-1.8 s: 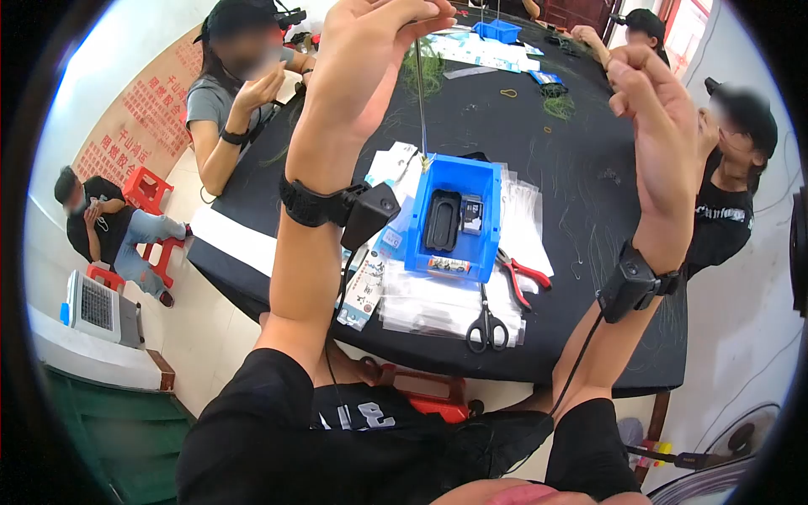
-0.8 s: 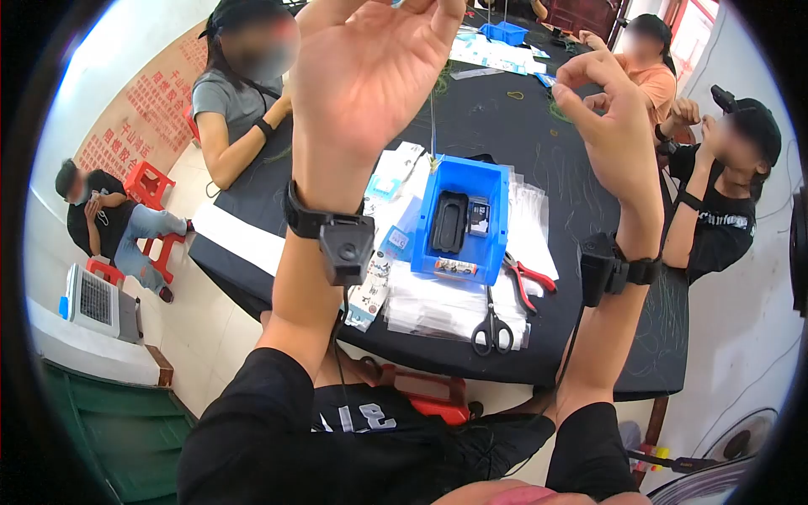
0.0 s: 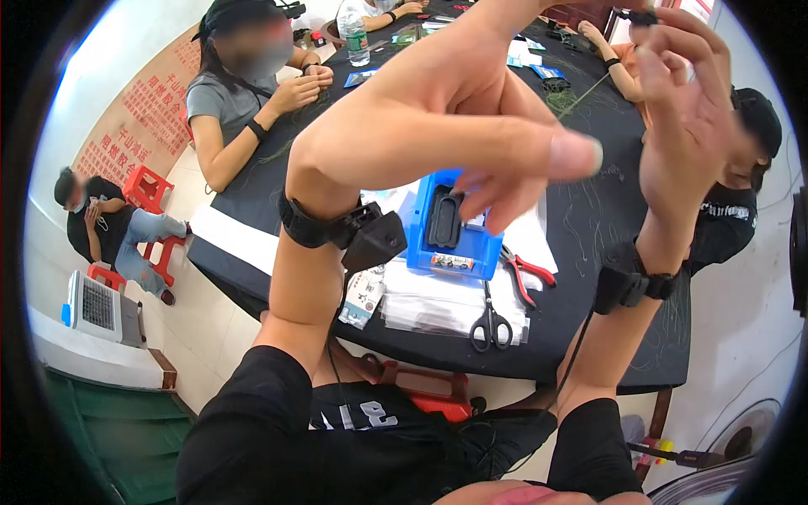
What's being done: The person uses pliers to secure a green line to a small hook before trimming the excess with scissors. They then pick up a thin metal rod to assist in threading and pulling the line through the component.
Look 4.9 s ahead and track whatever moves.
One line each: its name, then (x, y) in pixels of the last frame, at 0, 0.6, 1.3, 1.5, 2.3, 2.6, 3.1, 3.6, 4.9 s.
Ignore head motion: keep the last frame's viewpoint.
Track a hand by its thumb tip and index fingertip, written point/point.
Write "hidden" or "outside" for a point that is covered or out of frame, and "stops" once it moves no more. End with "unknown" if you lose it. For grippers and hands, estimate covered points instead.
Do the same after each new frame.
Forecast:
red-handled pliers: (520, 268) (520, 268) (520, 268) (520, 268) (520, 273) (541, 258) outside (519, 11) (532, 2)
small hook with green line: (583, 96) (584, 50) (568, 73) (574, 81) (596, 122) (575, 60) outside outside outside
left hand: (603, 117)/(612, 33) (555, 57)/(566, 40) (559, 76)/(563, 67) (542, 82)/(533, 86) (570, 126)/(569, 131) (554, 53)/(564, 84) outside/(551, 11) outside outside
right hand: (653, 48)/(653, 36) (571, 79)/(593, 66) (644, 70)/(647, 11) (673, 72)/(653, 47) (518, 292)/(531, 274) (540, 273)/(552, 270) (634, 9)/outside (543, 28)/outside (518, 20)/(511, 3)

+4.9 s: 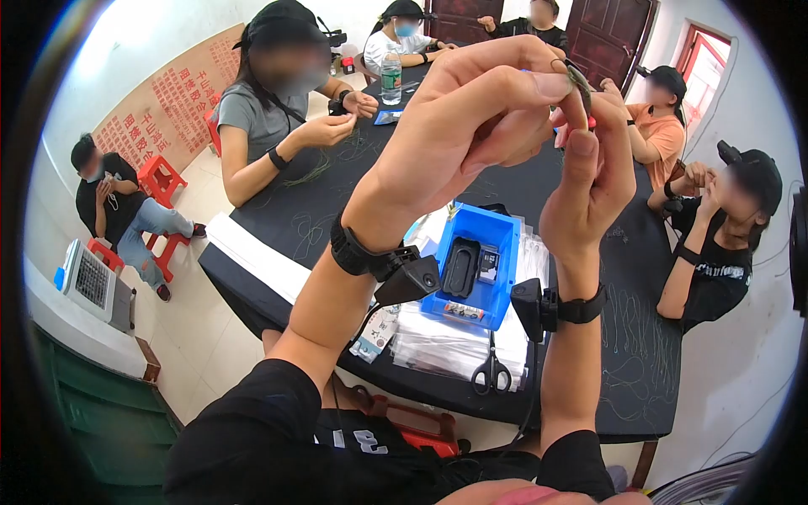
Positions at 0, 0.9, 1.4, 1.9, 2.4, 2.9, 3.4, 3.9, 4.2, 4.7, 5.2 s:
red-handled pliers: (586, 116) (615, 123) (604, 110) (686, 129) (676, 132) (670, 130) (669, 129) (645, 126) (622, 124) (676, 142) (669, 138)
small hook with green line: (574, 77) (588, 83) (581, 83) (600, 113) (599, 121) (598, 130) (600, 121) (587, 82) (552, 49) (594, 94) (602, 114)
left hand: (548, 81)/(573, 114) (564, 86)/(592, 108) (566, 92)/(579, 104) (585, 119)/(591, 137) (588, 129)/(590, 148) (577, 129)/(574, 130) (578, 129)/(578, 118) (602, 100)/(596, 82) (550, 56)/(554, 43) (573, 104)/(569, 94) (582, 126)/(578, 116)
right hand: (569, 122)/(562, 99) (595, 121)/(593, 108) (591, 112)/(579, 108) (656, 115)/(640, 102) (618, 126)/(625, 95) (624, 125)/(620, 93) (638, 121)/(621, 92) (614, 120)/(613, 99) (589, 114)/(612, 102) (614, 116)/(620, 90) (608, 117)/(610, 108)

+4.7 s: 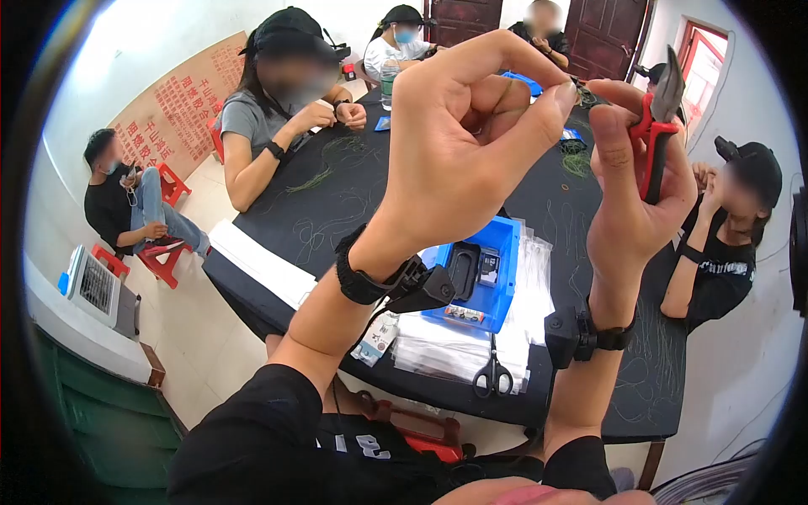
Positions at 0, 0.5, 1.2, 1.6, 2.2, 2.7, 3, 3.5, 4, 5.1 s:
red-handled pliers: (655, 126) (648, 121) (583, 121) (569, 121) (577, 104) (558, 92) (553, 94) (542, 114) (595, 112) (561, 98)
small hook with green line: (578, 88) (588, 109) (568, 78) (558, 69) (558, 65) (543, 64) (541, 67) (536, 75) (536, 65) (553, 68)
left hand: (556, 100)/(553, 91) (567, 122)/(564, 112) (534, 73)/(563, 80) (524, 63)/(555, 73) (534, 76)/(553, 75) (527, 73)/(537, 72) (527, 75)/(537, 80) (517, 67)/(539, 70) (528, 68)/(539, 71) (526, 72)/(547, 64)
right hand: (600, 110)/(606, 84) (594, 111)/(596, 103) (570, 139)/(547, 123) (567, 132)/(532, 122) (567, 116)/(549, 133) (559, 98)/(533, 130) (556, 101)/(530, 136) (566, 103)/(529, 135) (610, 102)/(567, 129) (566, 107)/(535, 111)

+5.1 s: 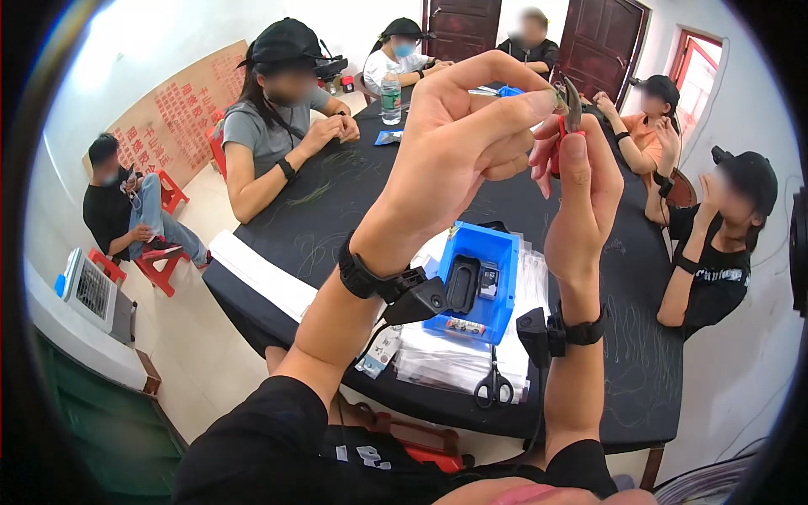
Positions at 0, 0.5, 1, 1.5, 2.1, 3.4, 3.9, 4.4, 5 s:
red-handled pliers: (566, 124) (566, 124) (569, 122) hidden hidden (557, 371) stops
black scissors: (494, 383) (494, 383) (494, 383) (494, 383) (494, 383) (492, 384) (493, 390) (492, 390) (528, 397)
small hook with green line: (559, 96) (559, 95) (556, 97) hidden hidden (612, 266) (619, 274) (625, 273) (619, 283)
left hand: (534, 100)/(554, 92) (537, 99)/(552, 96) (545, 111)/(549, 108) (536, 89)/(540, 102) (596, 174)/(590, 178) (608, 263)/(601, 260) (603, 275)/(603, 261) (602, 269)/(614, 257) (606, 276)/(608, 273)
right hand: (569, 132)/(540, 135) (566, 135)/(540, 140) (563, 134)/(551, 147) (568, 144)/(556, 159) (641, 258)/(638, 267) (491, 395)/(511, 382) (494, 403)/(508, 388) (498, 410)/(510, 388) (520, 410)/(537, 389)

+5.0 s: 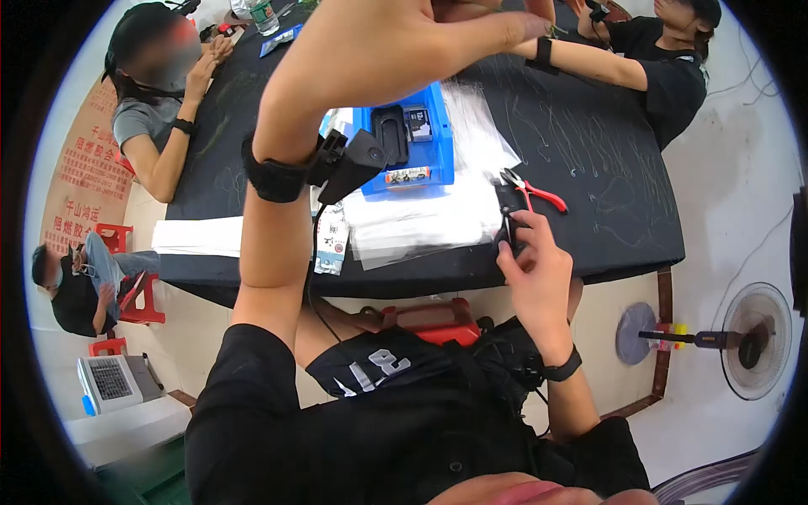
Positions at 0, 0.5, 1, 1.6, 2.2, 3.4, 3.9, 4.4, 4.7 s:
black scissors: (510, 232) (655, 154) (660, 122) (658, 130) (583, 189) (576, 184) stops
small hook with green line: (554, 30) (601, 90) (596, 101) (594, 110) (600, 125) (602, 127) stops
left hand: (531, 24)/(533, 22) (581, 86)/(585, 78) (576, 95)/(585, 89) (576, 103)/(583, 98) (582, 122)/(585, 117) (580, 129)/(586, 121) stops
right hand: (506, 249)/(516, 219) (596, 157)/(650, 115) (598, 113)/(659, 89) (607, 119)/(662, 99) (535, 224)/(543, 177) (522, 203)/(554, 155) (522, 203)/(556, 156) (515, 206)/(554, 158) (514, 206)/(552, 163)

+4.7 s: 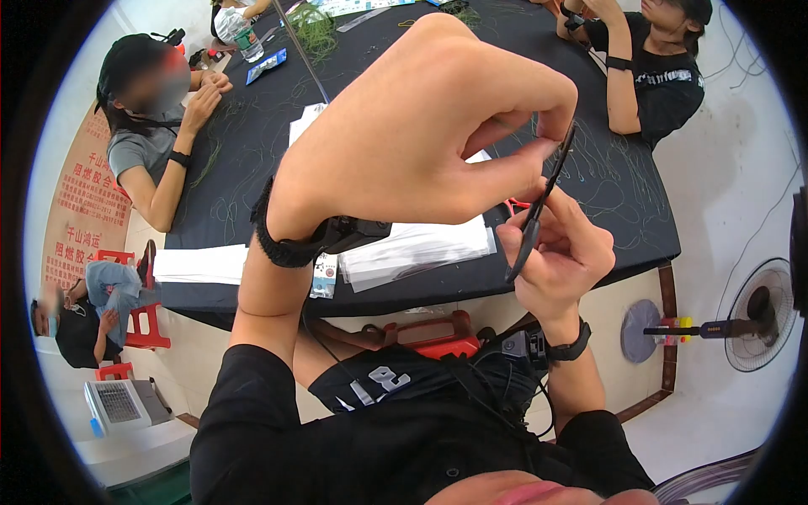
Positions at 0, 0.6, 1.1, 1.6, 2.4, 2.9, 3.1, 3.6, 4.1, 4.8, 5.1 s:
black scissors: (540, 202) (541, 200) (546, 204) (550, 206) (549, 201) (548, 198) (547, 197) (569, 190) (609, 173) (640, 148) (643, 145)
small hook with green line: (562, 145) (558, 141) (559, 136) (563, 137) (564, 136) (567, 136) (567, 135) (556, 126) (574, 118) (571, 144) (569, 145)
right hand: (485, 226)/(520, 180) (489, 220)/(519, 181) (497, 230)/(519, 188) (504, 234)/(519, 187) (504, 229)/(523, 180) (498, 223)/(520, 180) (497, 220)/(522, 179) (527, 204)/(543, 173) (568, 184)/(579, 148) (570, 150)/(608, 97) (575, 147)/(613, 98)

